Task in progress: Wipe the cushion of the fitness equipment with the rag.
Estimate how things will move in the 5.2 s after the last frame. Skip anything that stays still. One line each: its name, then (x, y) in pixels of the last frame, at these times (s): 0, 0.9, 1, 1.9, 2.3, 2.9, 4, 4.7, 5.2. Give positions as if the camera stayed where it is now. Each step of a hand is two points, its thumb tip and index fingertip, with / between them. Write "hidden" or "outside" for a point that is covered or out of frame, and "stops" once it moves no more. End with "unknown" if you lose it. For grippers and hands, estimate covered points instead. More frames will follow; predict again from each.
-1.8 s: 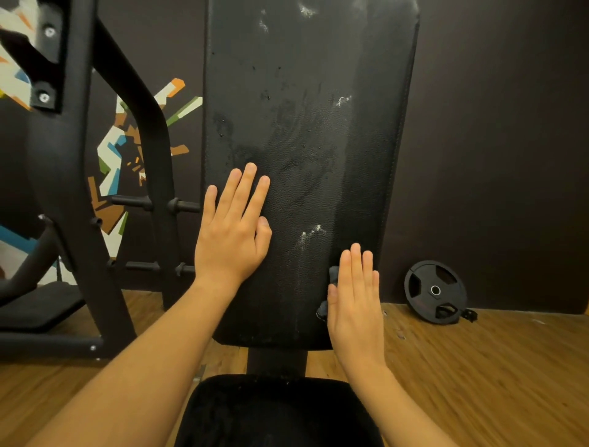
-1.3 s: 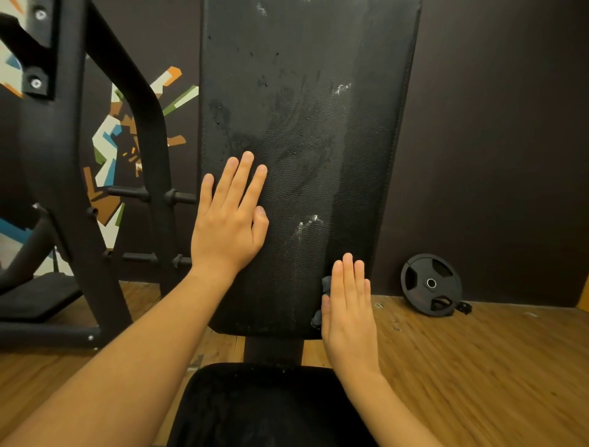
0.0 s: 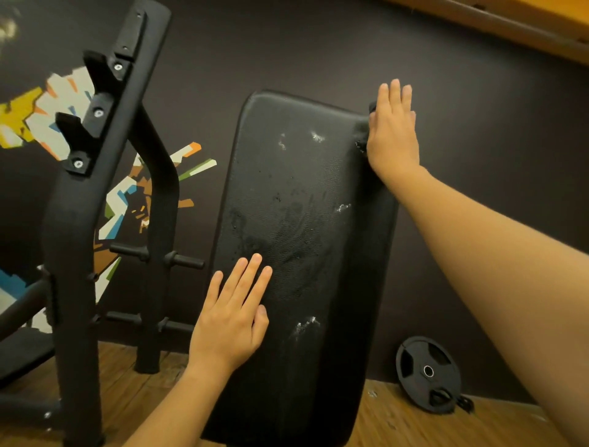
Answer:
dark grey rag: (375, 132) (368, 158) (366, 171) (368, 148) (367, 173) (364, 185) (356, 213) (352, 215) (346, 233)
right hand: (379, 115)/(387, 87) (370, 149)/(381, 123) (367, 161)/(377, 136) (372, 133)/(381, 110) (367, 159)/(375, 133) (366, 168)/(374, 142) (356, 201)/(366, 172) (354, 207)/(365, 178) (347, 225)/(357, 195)

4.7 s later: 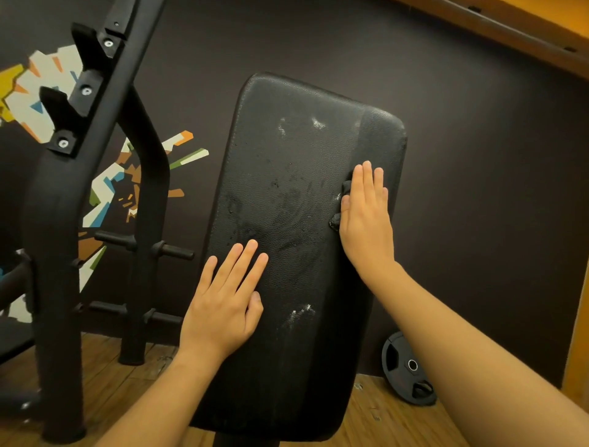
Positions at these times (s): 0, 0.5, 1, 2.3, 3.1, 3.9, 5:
dark grey rag: (350, 205) (344, 223) (341, 244) (330, 289) (328, 301) (320, 331) (311, 373)
right hand: (353, 196)/(365, 167) (345, 214)/(356, 184) (343, 234)/(353, 204) (328, 278)/(338, 245) (330, 292)/(343, 258) (321, 322)/(336, 288) (311, 364)/(323, 328)

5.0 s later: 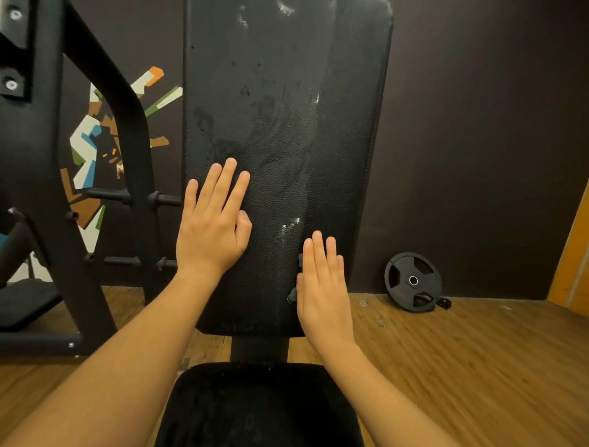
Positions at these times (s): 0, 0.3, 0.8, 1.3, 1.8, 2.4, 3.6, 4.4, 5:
dark grey rag: (306, 279) (303, 304) (308, 294) (326, 161) (337, 28) (338, 25) (336, 39) (336, 43) (330, 55)
left hand: (239, 207)/(238, 169) (240, 207)/(238, 169) (240, 209)/(240, 172) (241, 211)/(241, 175) (242, 215)/(243, 179) (241, 215)/(243, 178) (242, 214)/(243, 178) (250, 145)/(239, 101) (251, 144)/(241, 100)
right hand: (307, 272)/(314, 238) (300, 301)/(309, 264) (302, 288)/(319, 252) (317, 154)/(326, 130) (332, 2)/outside (339, 6)/outside (340, 20)/outside (340, 31)/outside (334, 39)/(345, 3)

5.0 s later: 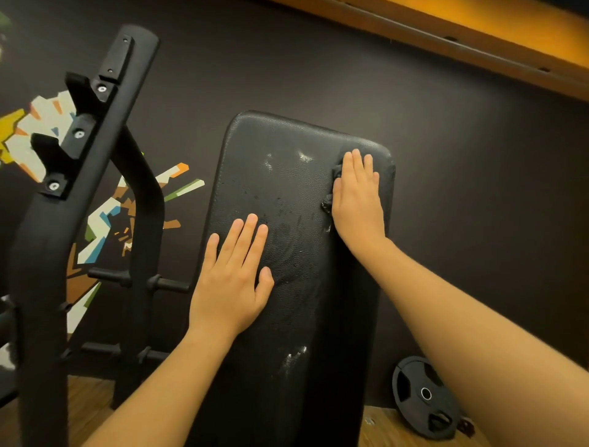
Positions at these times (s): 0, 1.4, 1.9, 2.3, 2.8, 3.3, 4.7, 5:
dark grey rag: (341, 191) (335, 209) (332, 221) (330, 244) (327, 256) (327, 252) (318, 297) (318, 295)
right hand: (345, 180)/(355, 154) (339, 197)/(349, 170) (338, 210)/(348, 183) (332, 233)/(340, 202) (330, 245)/(337, 214) (331, 240)/(340, 209) (324, 291)/(335, 257) (323, 284)/(334, 252)

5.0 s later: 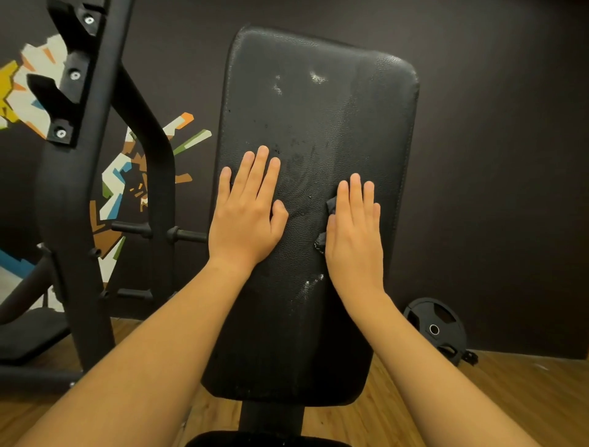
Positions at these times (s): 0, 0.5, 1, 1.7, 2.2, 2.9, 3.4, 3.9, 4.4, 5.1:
dark grey rag: (334, 227) (330, 246) (326, 279) (321, 321) (317, 346) (315, 364) (338, 191) (348, 190) (359, 197) (346, 196)
left hand: (275, 198)/(269, 157) (274, 197)/(269, 156) (274, 198)/(270, 157) (276, 196)/(270, 157) (275, 198)/(270, 157) (275, 198)/(270, 158) (273, 199)/(272, 164) (323, 222)/(331, 185) (350, 205)/(342, 166) (374, 213)/(372, 169)
right hand: (339, 216)/(350, 183) (334, 241)/(349, 206) (330, 273)/(342, 239) (324, 311)/(335, 276) (318, 336)/(331, 297) (322, 356)/(329, 316) (345, 175)/(363, 146) (349, 167)/(358, 145) (368, 224)/(379, 189) (328, 296)/(352, 264)

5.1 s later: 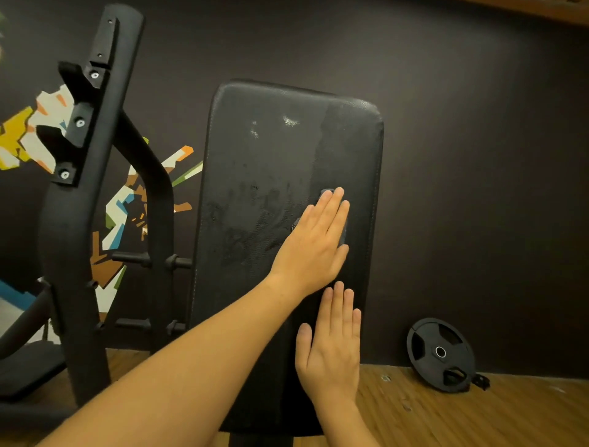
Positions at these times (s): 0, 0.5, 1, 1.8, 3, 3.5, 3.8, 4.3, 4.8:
dark grey rag: (319, 226) (320, 204) (327, 125) (322, 142) (321, 158) (319, 176) (319, 163) (317, 182) (316, 191)
left hand: (346, 241)/(342, 200) (340, 209)/(340, 168) (346, 121)/(338, 84) (341, 137)/(333, 102) (339, 156)/(328, 121) (336, 169)/(323, 134) (336, 152)/(325, 118) (335, 176)/(323, 141) (334, 181)/(321, 147)

